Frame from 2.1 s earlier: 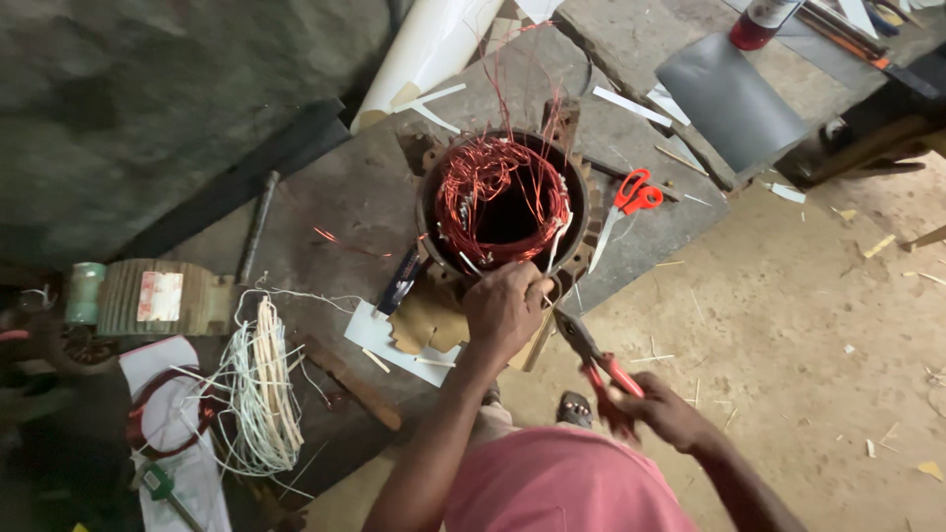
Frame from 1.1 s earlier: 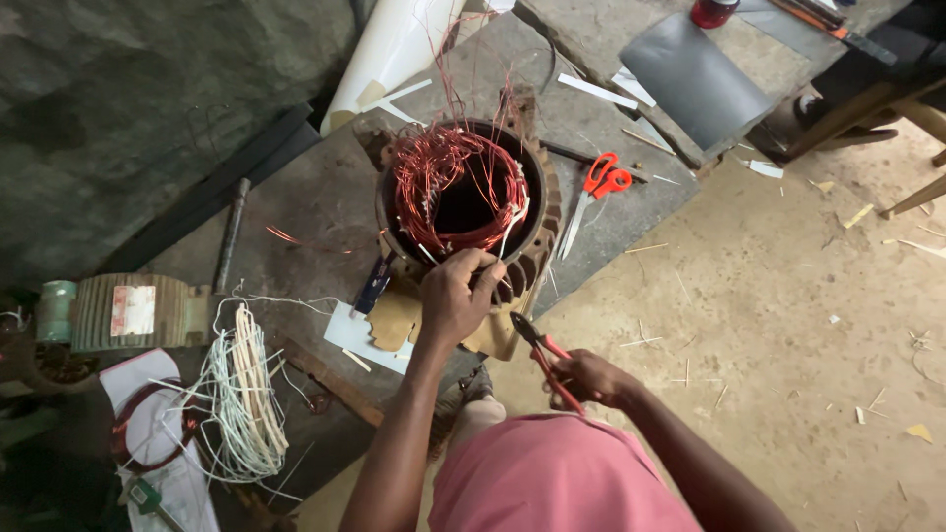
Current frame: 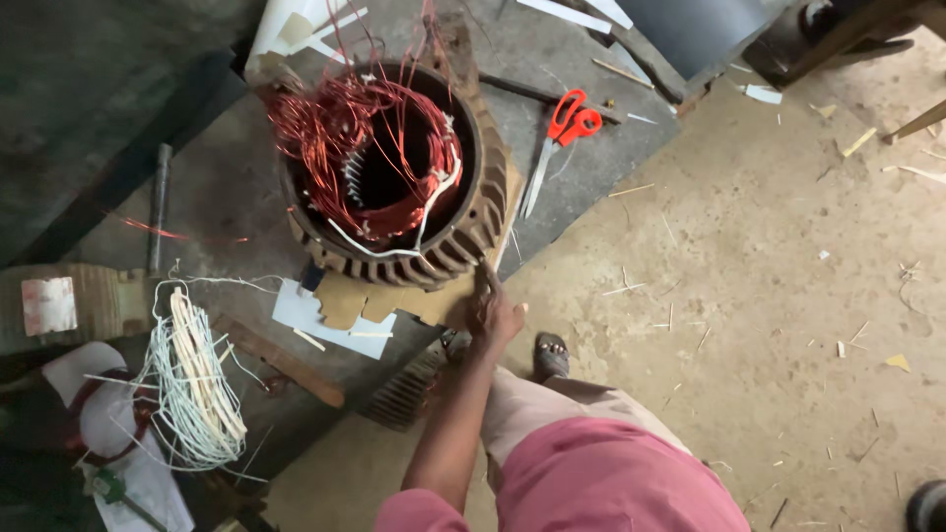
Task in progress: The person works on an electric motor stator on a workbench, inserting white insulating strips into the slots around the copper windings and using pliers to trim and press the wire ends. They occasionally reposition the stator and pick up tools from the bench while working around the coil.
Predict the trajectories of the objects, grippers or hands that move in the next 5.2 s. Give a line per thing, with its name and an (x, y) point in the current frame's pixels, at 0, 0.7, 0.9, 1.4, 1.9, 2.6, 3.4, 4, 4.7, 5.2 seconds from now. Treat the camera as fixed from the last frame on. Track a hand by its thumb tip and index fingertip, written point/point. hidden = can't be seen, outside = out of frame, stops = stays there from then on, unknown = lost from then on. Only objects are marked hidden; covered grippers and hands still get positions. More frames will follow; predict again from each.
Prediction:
red-handled pliers: (671, 375) (701, 365) (651, 333) (536, 302) (522, 300) (581, 351) (517, 284) (512, 317) (512, 282) (501, 322)
left hand: (530, 295)/(478, 242) (435, 300)/(429, 287) (397, 231)/(396, 218) (465, 231)/(444, 233) (467, 234)/(449, 241) (438, 207)/(433, 213) (454, 216)/(439, 224) (451, 218)/(442, 228) stops
right hand: (691, 470)/(702, 484) (679, 373)/(672, 390) (637, 350)/(632, 335) (553, 357)/(551, 316) (540, 345)/(541, 312) (586, 376)/(571, 369) (545, 322)/(532, 290) (525, 341)/(516, 355) (530, 325)/(527, 288) (510, 355)/(490, 349)

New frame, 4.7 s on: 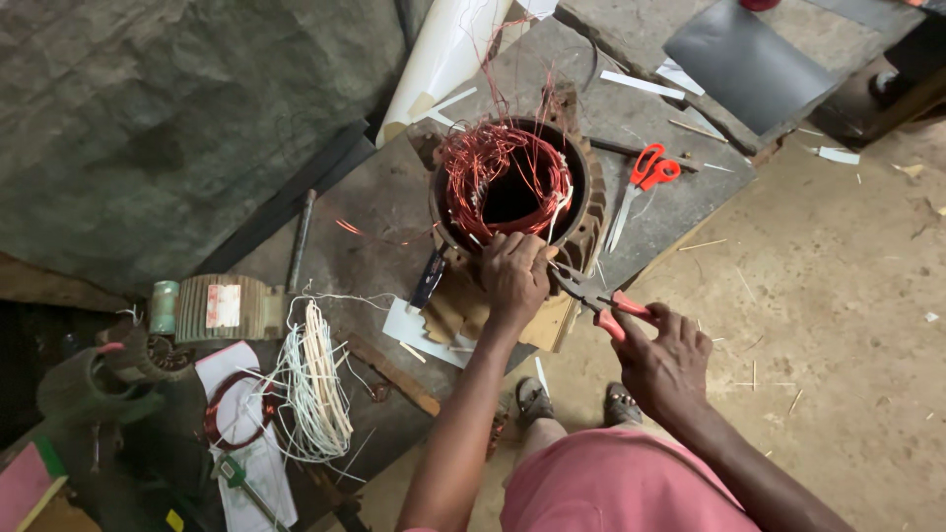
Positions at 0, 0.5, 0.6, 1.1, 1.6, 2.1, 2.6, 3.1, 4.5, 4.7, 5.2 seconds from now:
red-handled pliers: (602, 303) (593, 336) (598, 332) (602, 307) (591, 329) (609, 309) (607, 301) (622, 330) (495, 330) stops
orange-handled scissors: (639, 182) (639, 182) (639, 182) (639, 182) (639, 182) (639, 182) (639, 182) (639, 182) hidden hidden (663, 148)
left hand: (554, 241)/(542, 252) (553, 243)/(543, 256) (553, 242)/(544, 252) (553, 244)/(542, 253) (550, 243)/(544, 254) (556, 243)/(549, 252) (555, 239)/(547, 251) (551, 237)/(544, 244) (414, 410)/(426, 410) (420, 411)/(420, 401) (461, 418)/(458, 417)
right hand: (618, 344)/(616, 308) (603, 366)/(581, 362) (612, 367)/(593, 356) (617, 342)/(617, 312) (602, 364)/(584, 360) (623, 351)/(624, 312) (620, 330)/(619, 316) (639, 343)/(624, 367) (588, 335)/(597, 331) (639, 267)/(638, 242) (665, 193)/(648, 176)

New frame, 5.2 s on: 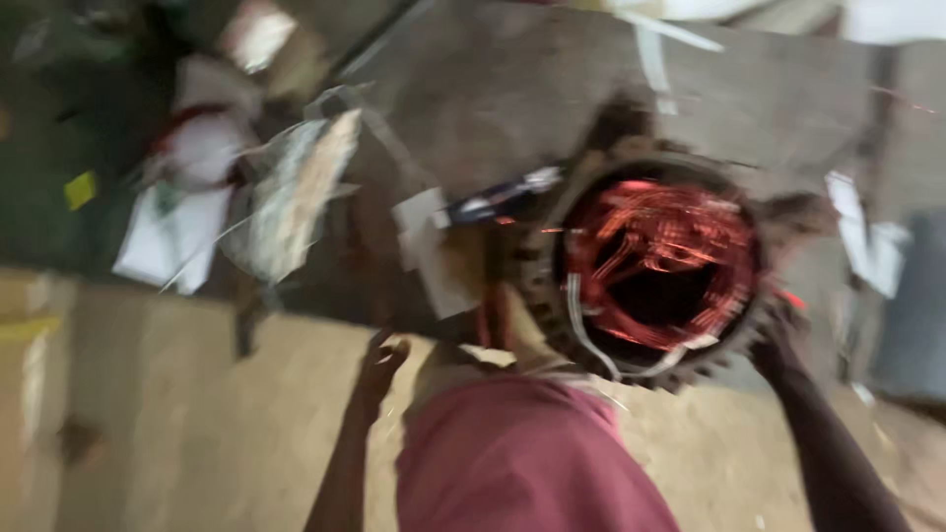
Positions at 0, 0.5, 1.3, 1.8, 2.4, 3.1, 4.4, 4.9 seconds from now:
orange-handled scissors: (788, 300) (755, 374) (439, 321) (394, 304) (470, 274) stops
thin white insulating sleeve: (286, 287) (286, 287) (293, 286) (297, 285) (416, 322) (583, 374) stops
left hand: (398, 333)/(396, 320) (349, 273)/(352, 275) (342, 240)/(354, 240) (348, 281)/(355, 281) (454, 331)/(451, 326) (593, 374)/(611, 358) (588, 367)/(597, 355) (589, 367)/(598, 355)
right hand: (738, 327)/(745, 300) (735, 354)/(743, 321) (445, 334)/(444, 310) (391, 327)/(383, 290) (461, 351)/(457, 326) (581, 403)/(581, 394) (583, 400)/(575, 390) (581, 398)/(580, 386)

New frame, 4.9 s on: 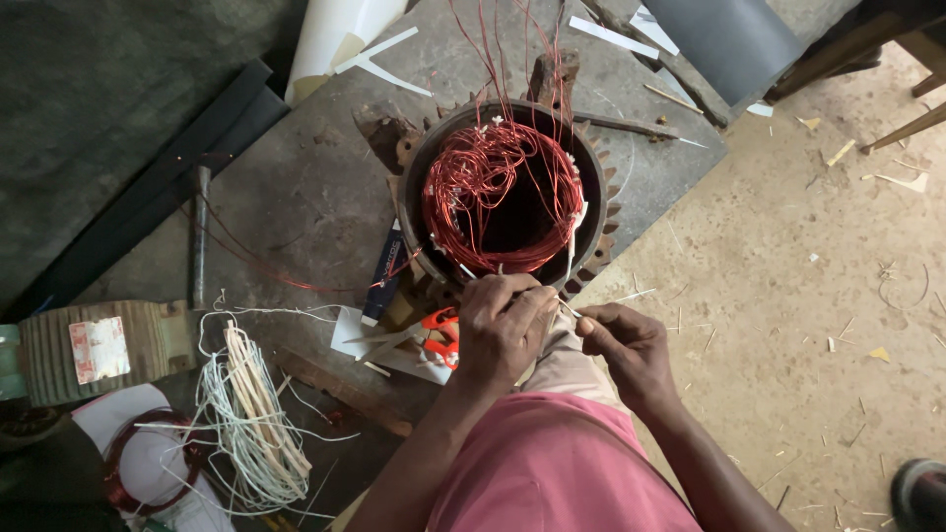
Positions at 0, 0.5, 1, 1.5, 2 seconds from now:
thin white insulating sleeve: (569, 310) (565, 305) (564, 301) (564, 293) (569, 289)
right hand: (586, 325)/(578, 318) (580, 316)/(570, 323) (574, 312)/(577, 306) (571, 303)/(578, 305) (575, 297)/(583, 300)

